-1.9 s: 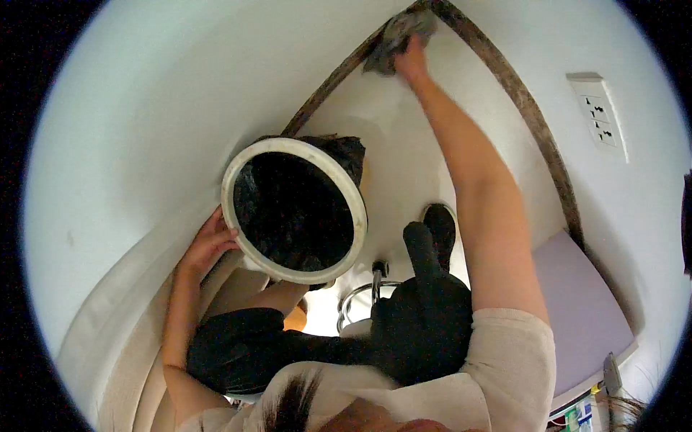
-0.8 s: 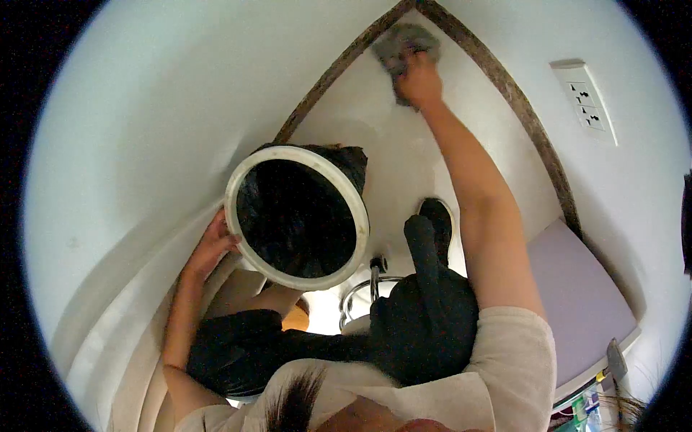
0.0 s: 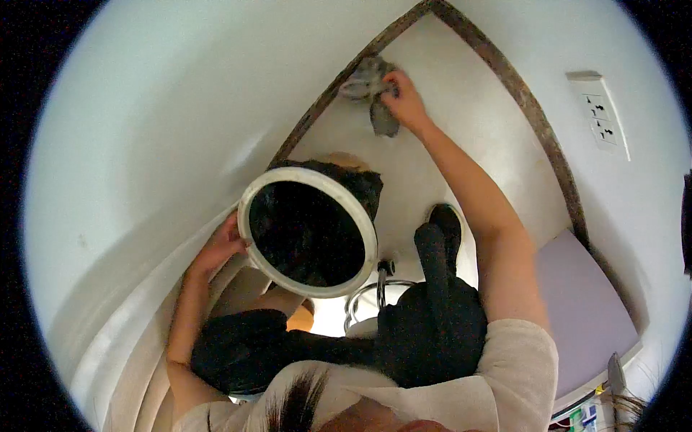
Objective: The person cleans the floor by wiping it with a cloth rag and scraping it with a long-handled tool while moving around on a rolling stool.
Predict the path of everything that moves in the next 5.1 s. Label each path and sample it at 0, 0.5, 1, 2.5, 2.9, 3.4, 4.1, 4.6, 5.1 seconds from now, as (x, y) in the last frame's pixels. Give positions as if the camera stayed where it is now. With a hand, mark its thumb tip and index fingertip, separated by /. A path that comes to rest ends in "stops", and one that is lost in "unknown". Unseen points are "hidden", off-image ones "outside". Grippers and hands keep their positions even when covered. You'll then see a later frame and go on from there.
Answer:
trash bin with white rim and black liner: (310, 225) (311, 225) (315, 228) (434, 69) (457, 48) stops
gray cloth rag: (373, 92) (376, 106) (340, 121) (500, 142) (492, 153) (485, 210) (478, 234) (514, 219) (494, 238)
left hand: (250, 244)/(247, 208) (254, 246)/(249, 208) (253, 248)/(249, 213) (380, 82)/(365, 66) (301, 270)/(299, 229) (316, 376)/(340, 376) (317, 353)/(330, 342) (323, 350)/(332, 335) (304, 338)/(309, 322)
right hand: (382, 93)/(388, 75) (388, 102)/(385, 83) (353, 136)/(339, 120) (482, 178)/(489, 163) (495, 179)/(511, 162) (471, 234)/(476, 221) (486, 252)/(491, 241) (500, 238)/(507, 229) (466, 262)/(476, 248)

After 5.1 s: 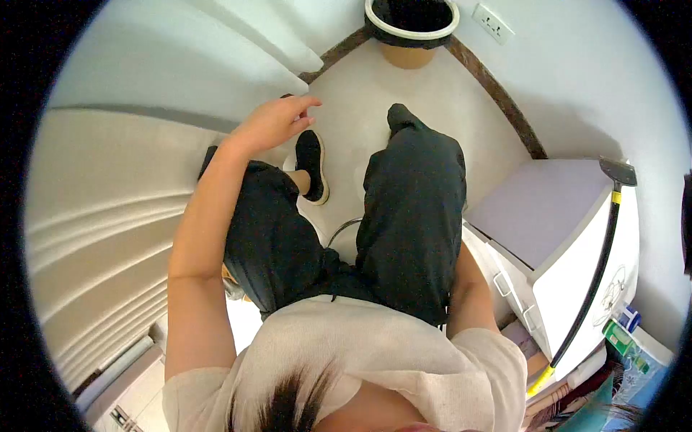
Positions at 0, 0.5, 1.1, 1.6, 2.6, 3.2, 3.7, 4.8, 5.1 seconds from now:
gray cloth rag: (463, 176) (446, 191) (399, 103) (375, 98) (361, 67) (319, 88) (317, 89) (322, 104) (347, 97)
left hand: (307, 121)/(317, 104) (321, 142)/(340, 119) (267, 145)/(281, 119) (245, 148)/(253, 123) (230, 145)/(233, 115) (233, 146)/(239, 114) (227, 150)/(230, 121) (227, 188)/(229, 157) (216, 198)/(216, 166)
right hand: (443, 205)/(450, 189) (434, 217)/(444, 192) (398, 126)/(396, 114) (382, 117)/(376, 104) (361, 83)/(360, 74) (286, 110)/(292, 103) (293, 102)/(303, 93) (332, 101)/(332, 96) (349, 111)/(345, 100)

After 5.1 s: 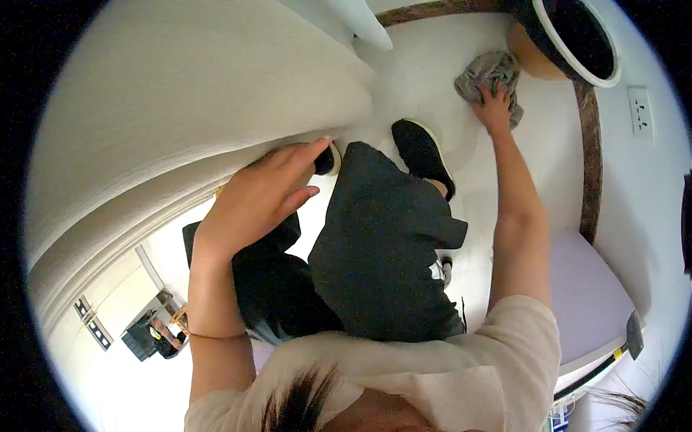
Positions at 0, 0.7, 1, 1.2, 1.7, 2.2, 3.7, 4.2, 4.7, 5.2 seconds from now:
gray cloth rag: (489, 83) (491, 148) (487, 164) (525, 177) (439, 141) (451, 113) (476, 216) (479, 268) (432, 277) (468, 226)
left hand: (316, 191)/(332, 137) (328, 190)/(336, 135) (356, 260)/(366, 214) (323, 314)/(331, 265) (277, 269)/(275, 231) (285, 243)/(280, 198) (309, 325)/(322, 303) (313, 343)/(327, 327) (319, 347)/(330, 332) (321, 348)/(333, 332)
right hand: (482, 99)/(484, 84) (481, 171)/(480, 158) (502, 185)/(502, 169) (523, 190)/(541, 176) (453, 156)/(453, 134) (456, 130)/(454, 117) (475, 240)/(481, 225) (477, 285)/(488, 275) (443, 292)/(447, 282) (475, 237)/(479, 225)

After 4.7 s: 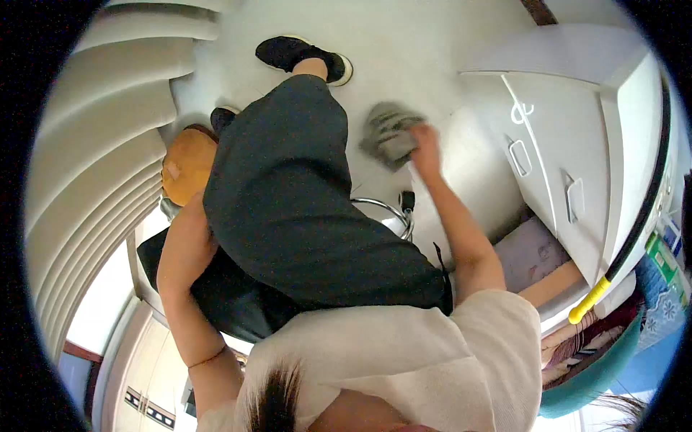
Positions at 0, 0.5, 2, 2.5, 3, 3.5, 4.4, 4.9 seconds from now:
gray cloth rag: (391, 134) (389, 57) (406, 373) (379, 157) (402, 101) (383, 155) (477, 154) (413, 159)
long black and yellow floor scraper: (651, 194) (651, 194) (334, 255) (160, 269) (156, 225) (147, 194) (209, 199) (203, 242)
left hand: (218, 225)/(221, 190) (224, 228)/(225, 189) (324, 407)/(324, 344) (158, 236)/(151, 191) (174, 206)/(166, 172) (167, 186)/(159, 152) (206, 195)/(192, 160) (208, 229)/(193, 189)
right hand: (418, 148)/(411, 129) (403, 60)/(398, 47) (364, 392)/(378, 362) (389, 178)/(393, 153) (415, 111)/(408, 99) (396, 159)/(391, 148) (477, 174)/(490, 161) (423, 182)/(426, 163)

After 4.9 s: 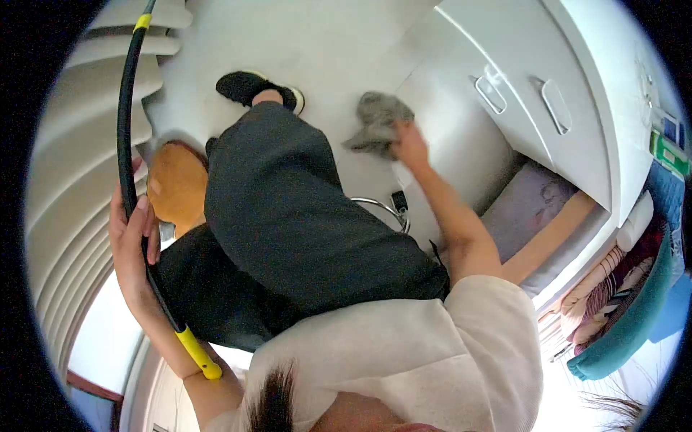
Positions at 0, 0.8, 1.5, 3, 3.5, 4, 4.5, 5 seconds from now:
gray cloth rag: (379, 124) (398, 131) (396, 139) (429, 191) (416, 172) (415, 86) (369, 75) (369, 72)
long black and yellow floor scraper: (129, 194) (153, 216) (157, 197) (170, 158) (148, 199) (136, 257) (127, 243) (143, 255)
left hand: (144, 193)/(137, 164) (171, 207)/(159, 175) (176, 197)/(161, 164) (188, 146)/(175, 120) (163, 182)/(153, 154) (144, 245)/(133, 218) (132, 233)/(124, 206) (134, 225)/(126, 195)
right hand: (396, 146)/(394, 125) (418, 153)/(421, 130) (417, 153)/(419, 132) (432, 203)/(437, 188) (411, 189)/(416, 173) (421, 99)/(417, 75) (387, 92)/(384, 70) (353, 107)/(341, 93)

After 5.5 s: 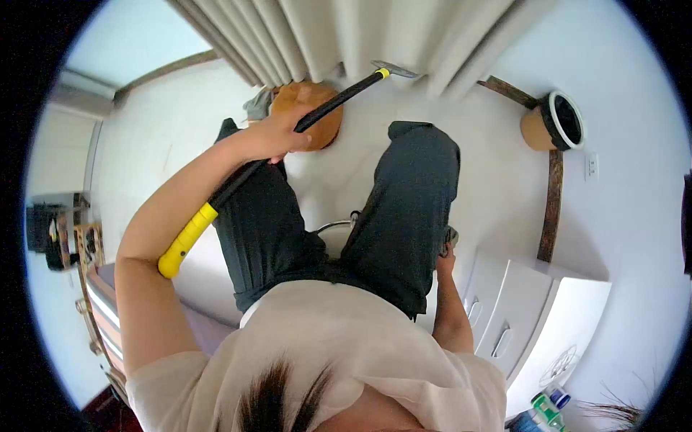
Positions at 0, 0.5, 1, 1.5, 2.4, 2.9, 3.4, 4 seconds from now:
gray cloth rag: (450, 238) (465, 238) (411, 147) (393, 114) (393, 114) (410, 129) (338, 94) hidden
long black and yellow floor scraper: (268, 152) (239, 155) (255, 129) (232, 126) (239, 110) (253, 112) (261, 100) (259, 98)
left hand: (307, 142)/(315, 117) (264, 148)/(268, 133) (267, 133)/(268, 123) (247, 122)/(246, 113) (241, 118)/(244, 104) (253, 118)/(258, 104) (260, 107)/(266, 92) (259, 104)/(260, 95)
right hand: (436, 255)/(446, 240) (457, 247)/(468, 243) (408, 158)/(411, 145) (370, 127)/(375, 113) (290, 106)/(290, 93) (420, 144)/(421, 124) (345, 108)/(342, 95) (408, 82)/(422, 78)

